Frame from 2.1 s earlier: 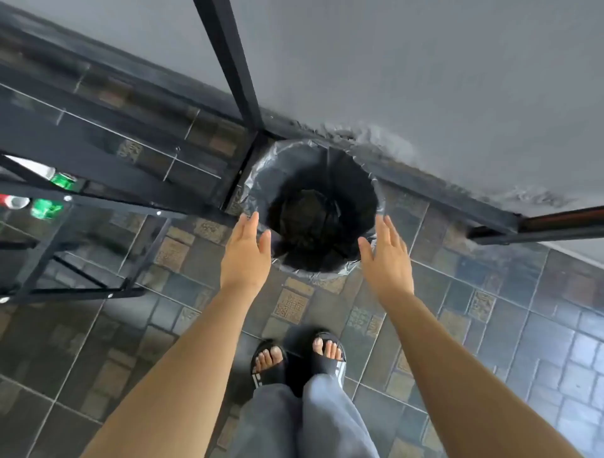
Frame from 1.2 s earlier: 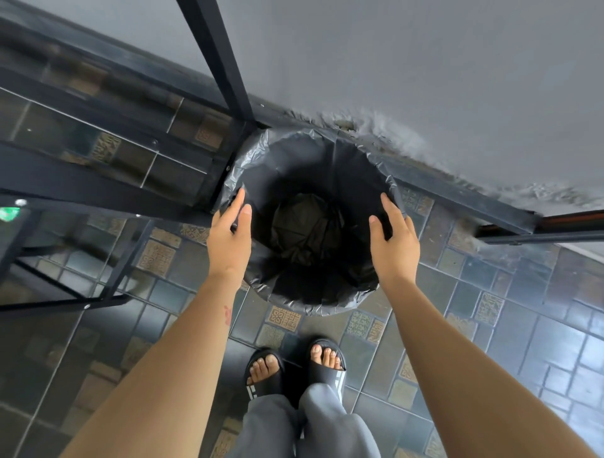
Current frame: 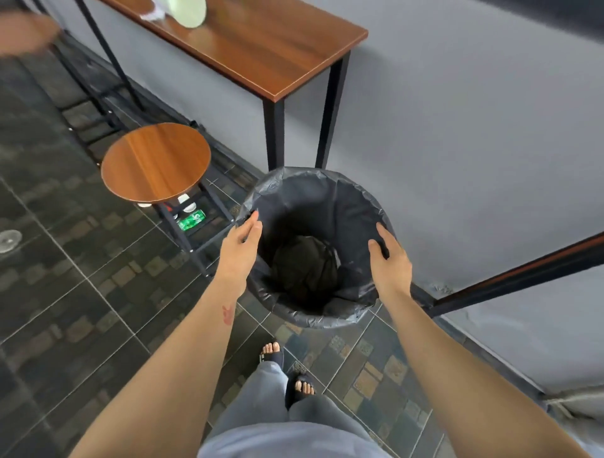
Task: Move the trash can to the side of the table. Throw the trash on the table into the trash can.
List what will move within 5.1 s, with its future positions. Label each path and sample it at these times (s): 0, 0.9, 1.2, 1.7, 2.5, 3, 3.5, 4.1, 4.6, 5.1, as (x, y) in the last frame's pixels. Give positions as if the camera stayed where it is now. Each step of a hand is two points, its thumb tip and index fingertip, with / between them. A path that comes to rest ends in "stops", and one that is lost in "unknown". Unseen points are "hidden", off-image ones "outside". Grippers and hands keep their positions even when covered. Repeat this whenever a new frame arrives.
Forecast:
trash can with black liner: (314, 247) (8, 272) outside outside (34, 52) (51, 42) (63, 46) (67, 45) (59, 42) (43, 38)
white paper cup with tag: (184, 9) (184, 9) (184, 9) (184, 9) (184, 9) (184, 9) (184, 9) (213, 10) (161, 11) (153, 126)
left hand: (257, 218)/(256, 209) outside outside outside outside (21, 11)/outside (35, 8)/outside (37, 3)/outside (30, 3)/outside (14, 1)/outside
right hand: (374, 239)/(379, 222) (79, 231)/(77, 205) outside outside/(0, 72) (76, 52)/(90, 39) (84, 54)/(103, 43) outside (160, 5)/outside outside (68, 72)/(85, 46)

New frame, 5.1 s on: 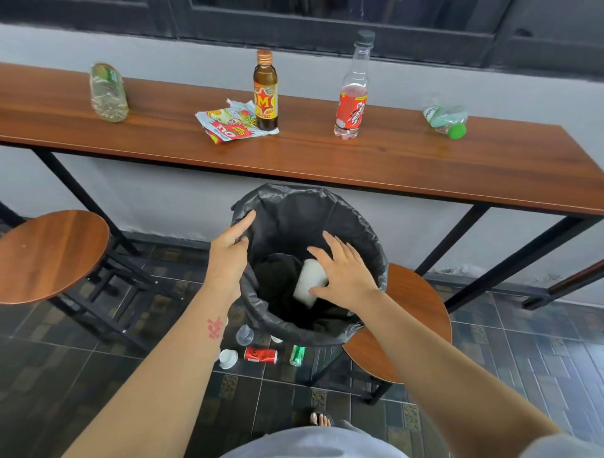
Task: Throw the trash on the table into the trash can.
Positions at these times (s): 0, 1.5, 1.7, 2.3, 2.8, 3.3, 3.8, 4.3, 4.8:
trash can with black liner: (310, 264) (323, 248) (321, 251) (313, 273) (293, 281) (273, 276) (287, 253) (292, 241) (282, 248)
white paper cup with tag: (311, 281) (288, 296) stops
clear plastic bottle with green cap: (445, 118) (441, 117) (446, 120) (449, 169) (325, 244) (258, 263) stops
clear bottle with red label: (354, 92) (354, 92) (354, 92) (354, 92) (354, 92) (354, 92) (354, 92) (354, 90) (304, 125)
left hand: (245, 238)/(255, 210) (262, 221)/(272, 195) (260, 222)/(269, 198) (254, 243)/(262, 215) (232, 255)/(240, 225) (209, 252)/(215, 221) (222, 231)/(227, 206) (229, 223)/(234, 199) (218, 233)/(222, 207)
right hand: (310, 284)/(310, 244) (459, 135)/(462, 124) (463, 141)/(466, 132) (497, 203)/(504, 186) (366, 251)/(362, 235) (313, 257)/(319, 232) (338, 128)/(379, 107) (338, 113)/(359, 106) (292, 160)/(312, 139)

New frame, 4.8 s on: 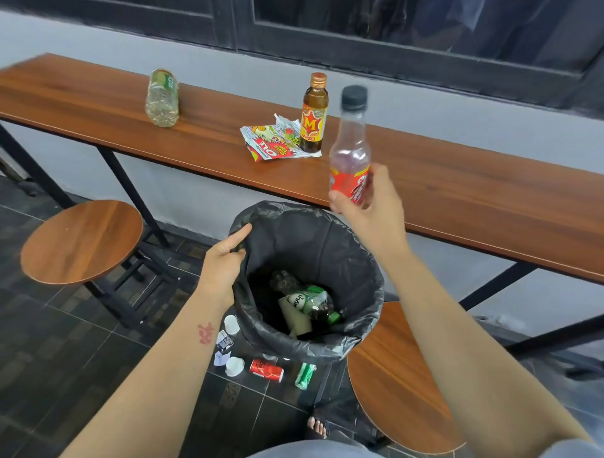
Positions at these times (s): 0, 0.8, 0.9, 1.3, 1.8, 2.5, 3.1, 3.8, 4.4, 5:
trash can with black liner: (307, 280) (290, 286) (288, 286) (281, 271) (282, 260) (267, 250) (270, 251) (271, 250) (269, 253) (252, 263)
clear bottle with red label: (350, 154) (279, 299) (276, 302) (258, 287) stops
brown glass bottle with yellow label: (313, 114) (313, 114) (313, 114) (313, 114) (315, 112) (319, 110) (298, 116) (313, 116) (294, 123) (251, 213)
colorful snack wrapper: (275, 140) (275, 140) (275, 140) (275, 140) (275, 140) (276, 139) (278, 161) (278, 159) (269, 171) (225, 244)
left hand: (243, 254)/(252, 228) (220, 258)/(225, 229) (218, 258)/(222, 228) (214, 246)/(218, 219) (213, 242)/(219, 216) (202, 226)/(208, 201) (206, 225)/(212, 202) (206, 226)/(212, 202) (201, 229)/(208, 205) (181, 243)/(184, 215)
right hand: (332, 194)/(356, 172) (280, 312)/(282, 279) (279, 310)/(281, 270) (295, 208)/(307, 180) (302, 130)/(337, 109) (305, 124)/(324, 120) (292, 135)/(311, 121) (291, 149)/(321, 127) (285, 159)/(313, 137) (247, 247)/(265, 219)

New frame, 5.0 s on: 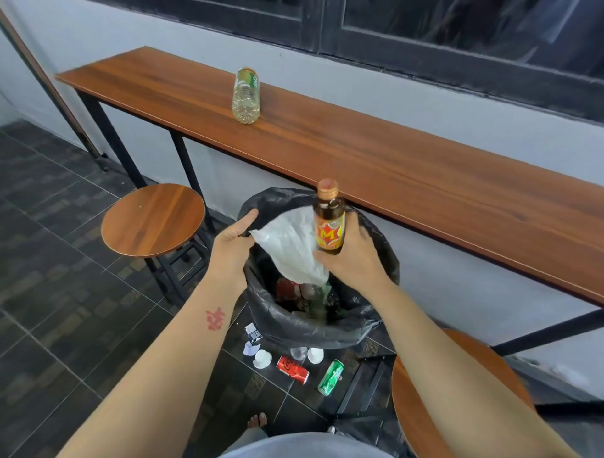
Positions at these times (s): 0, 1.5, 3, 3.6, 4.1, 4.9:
trash can with black liner: (319, 268) (240, 247) (215, 246) (224, 274) (210, 298) (170, 383)
brown glass bottle with yellow label: (328, 219) (171, 361) stops
colorful snack wrapper: (291, 244) (177, 373) stops
clear bottle with green-yellow label: (246, 95) (246, 95) (214, 230) (147, 384) stops
left hand: (256, 238)/(261, 211) (173, 216)/(180, 194) (145, 225)/(145, 198) (156, 248)/(156, 221) (133, 296)/(133, 264) (112, 400)/(96, 374)
right hand: (316, 251)/(336, 225) (228, 128)/(247, 98) (224, 259)/(225, 226) (245, 266)/(255, 234) (250, 271)/(267, 248) (201, 349)/(211, 324)

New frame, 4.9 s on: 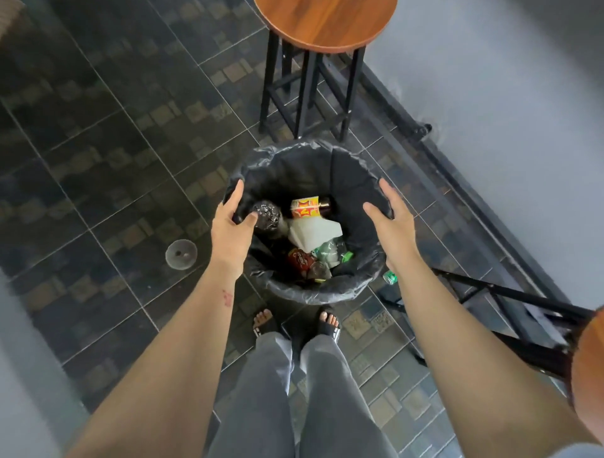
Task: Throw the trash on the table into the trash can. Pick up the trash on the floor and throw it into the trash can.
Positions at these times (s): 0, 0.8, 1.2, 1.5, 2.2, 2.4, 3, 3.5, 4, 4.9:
trash can with black liner: (307, 221) (265, 212) (253, 195) stops
white paper scrap: (334, 216) (334, 216) (334, 216) (334, 216) (334, 216) (334, 216) (329, 219) (319, 202) (257, 184) (248, 218)
white paper cup: (342, 228) (342, 228) (342, 228) (342, 228) (342, 228) (342, 228) (339, 229) (339, 217) (296, 184) (275, 189)
left hand: (256, 214)/(242, 178) (235, 216)/(224, 202) (227, 198)/(214, 185) (227, 199)/(215, 186) (330, 214)/(330, 200) (327, 220)/(329, 208) (320, 226)/(326, 214) (320, 214)/(317, 216) (263, 201)/(260, 200) (314, 205)/(309, 192)
right hand: (367, 202)/(383, 177) (293, 199)/(299, 184) (281, 187)/(287, 169) (280, 187)/(287, 169) (339, 224)/(349, 208) (336, 229)/(346, 215) (338, 230)/(345, 217) (338, 221)/(348, 204) (298, 198)/(309, 182) (333, 205)/(340, 193)

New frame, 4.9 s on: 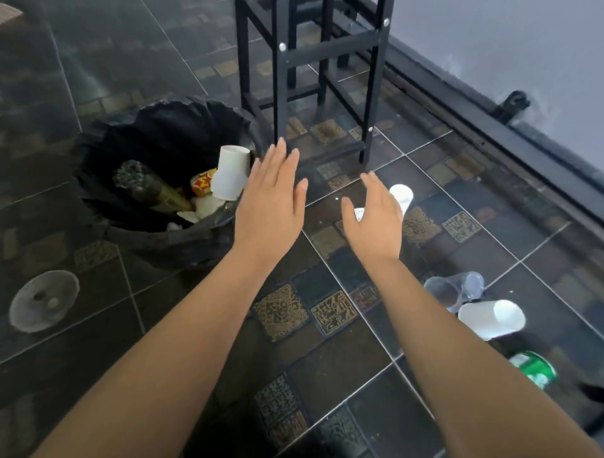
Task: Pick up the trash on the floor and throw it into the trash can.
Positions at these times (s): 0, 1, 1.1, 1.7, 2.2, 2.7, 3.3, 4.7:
trash can with black liner: (170, 181) (170, 181) (170, 181) (170, 181) (170, 181) (170, 181) (184, 183) (388, 158)
small black-and-white carton: hidden (364, 224) (364, 224) (345, 197) (243, 115) (160, 210) (160, 210) hidden
white paper cup: (400, 197) (390, 205) (390, 205) (396, 201) (331, 104) (199, 178) (361, 191) (361, 191)
left hand: (300, 177)/(291, 150) (366, 239)/(363, 208) (366, 238)/(363, 209) (351, 216)/(337, 182) (260, 140)/(220, 98) (147, 169)/(113, 149) (105, 182)/(83, 166) (337, 135)/(329, 113)
right hand: (347, 198)/(364, 175) (385, 208)/(405, 188) (385, 207)/(405, 188) (390, 204)/(418, 180) (321, 106)/(370, 62) (196, 144)/(211, 111) (259, 161)/(251, 132) (476, 156)/(490, 139)

